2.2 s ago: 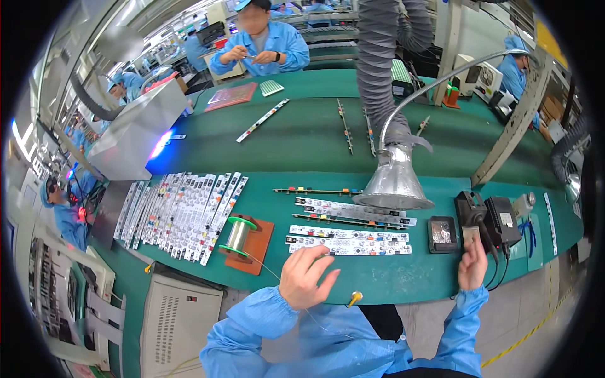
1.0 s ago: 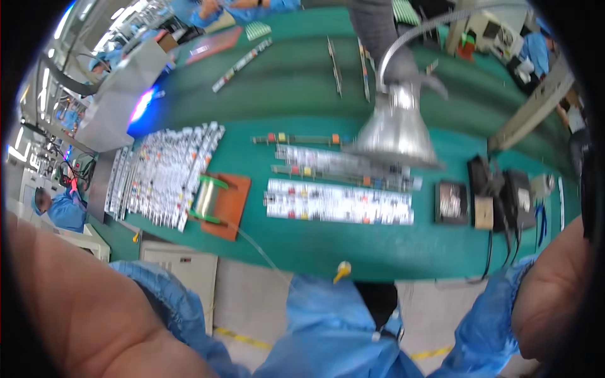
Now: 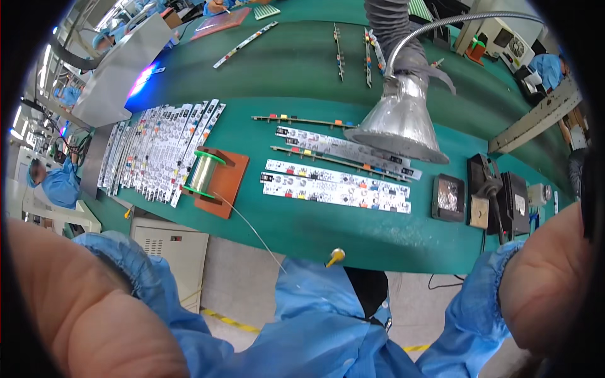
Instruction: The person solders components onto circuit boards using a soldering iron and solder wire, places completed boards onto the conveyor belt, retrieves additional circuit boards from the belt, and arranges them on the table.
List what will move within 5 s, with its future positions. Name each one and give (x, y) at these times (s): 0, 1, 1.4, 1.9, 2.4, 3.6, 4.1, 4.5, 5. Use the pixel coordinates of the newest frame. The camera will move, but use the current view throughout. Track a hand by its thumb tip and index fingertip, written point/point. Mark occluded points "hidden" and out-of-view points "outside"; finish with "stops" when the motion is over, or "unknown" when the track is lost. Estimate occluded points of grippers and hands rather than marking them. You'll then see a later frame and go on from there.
long white circuit board with colored connectors: (338, 52) (335, 45) (372, 48) hidden hidden (312, 95) (311, 110) stops
long white circuit board with colored connectors: (368, 58) (368, 58) hidden hidden hidden (312, 100) (308, 117) (306, 112) (306, 112)
long white circuit board with colored connectors: (378, 53) (378, 53) hidden hidden hidden (308, 99) (296, 119) (294, 114) (294, 114)
long white circuit board with colored connectors: (435, 65) (435, 65) (435, 65) (424, 73) hidden (307, 108) (304, 129) stops
right hand: (537, 242)/(573, 217) (398, 257)/(413, 238) (396, 264)/(417, 244) (391, 260)/(415, 242) (391, 258)/(409, 246) (402, 253)/(420, 240) unknown

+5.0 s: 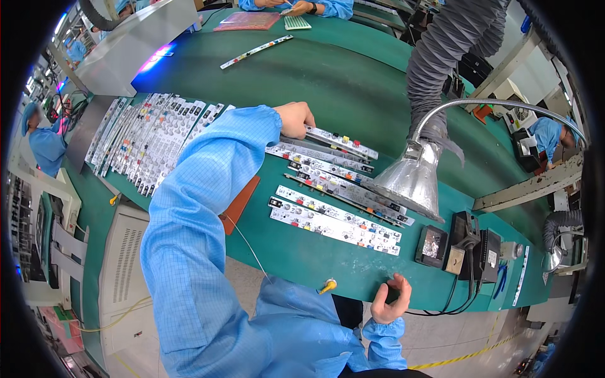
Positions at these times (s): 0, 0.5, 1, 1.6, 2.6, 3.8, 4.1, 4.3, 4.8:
long white circuit board with colored connectors: (323, 136) (322, 134) (325, 135) (322, 133) (323, 136) (442, 270) (446, 260) (465, 219) (462, 167)
long white circuit board with colored connectors: (320, 143) (320, 143) (320, 143) (319, 140) (320, 142) (432, 257) (436, 242) (450, 209) (432, 167)
left hand: (301, 138)/(310, 129) (301, 133)/(308, 127) (303, 133)/(308, 130) (300, 130)/(307, 125) (303, 138)/(310, 130) (391, 271)/(402, 259) (414, 251)/(421, 238) (425, 247)/(447, 205) (430, 189)/(436, 162)

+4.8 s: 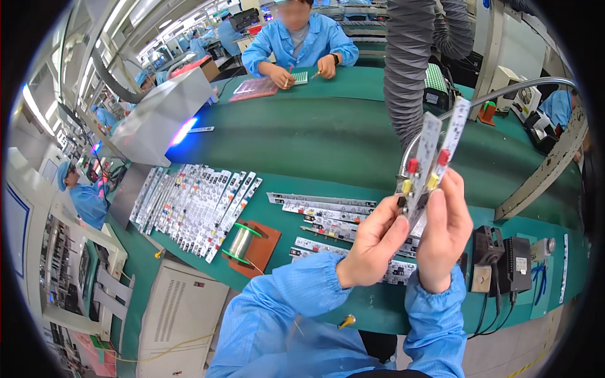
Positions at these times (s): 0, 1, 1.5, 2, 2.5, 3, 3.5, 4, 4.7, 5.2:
long white circuit board with colored connectors: (428, 189) (428, 195) (423, 203) (437, 199) (434, 196) (442, 197) (440, 195) (436, 203) (433, 209) (441, 213)
long white circuit board with colored connectors: (408, 197) (396, 202) (388, 202) (397, 207) (394, 209) (399, 210) (397, 209) (398, 215) (392, 216) (396, 219)
left hand: (404, 218)/(411, 191) (382, 216)/(401, 202) (378, 210)/(392, 194) (388, 222)/(402, 206) (383, 223)/(399, 206) (392, 230)/(403, 215) (386, 228)/(403, 211) (386, 224)/(405, 215) (384, 221)/(403, 214) (389, 222)/(408, 217)
right hand: (435, 195)/(429, 167) (412, 207)/(428, 170) (408, 217)/(426, 175) (421, 210)/(443, 170) (421, 209)/(440, 171) (426, 209)/(449, 170) (425, 209)/(450, 169) (424, 211)/(442, 176) (430, 215)/(443, 183) (438, 219)/(450, 185)

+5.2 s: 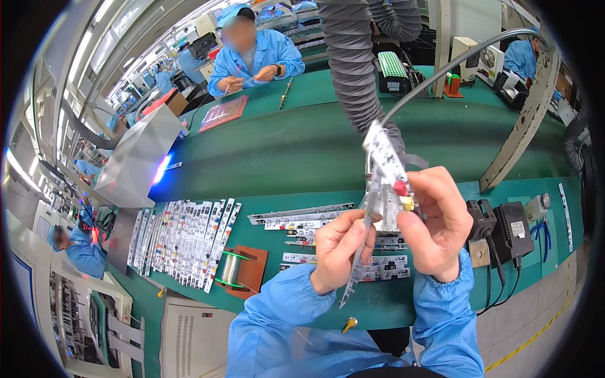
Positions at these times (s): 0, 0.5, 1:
long white circuit board with colored connectors: (406, 206) (464, 198) (489, 263)
long white circuit board with colored connectors: (367, 219) (346, 215) (334, 298)
left hand: (358, 225)/(379, 214) (336, 227)/(357, 206) (352, 305)/(356, 291)
right hand: (404, 213)/(409, 176) (471, 200)/(476, 150) (498, 264)/(500, 218)

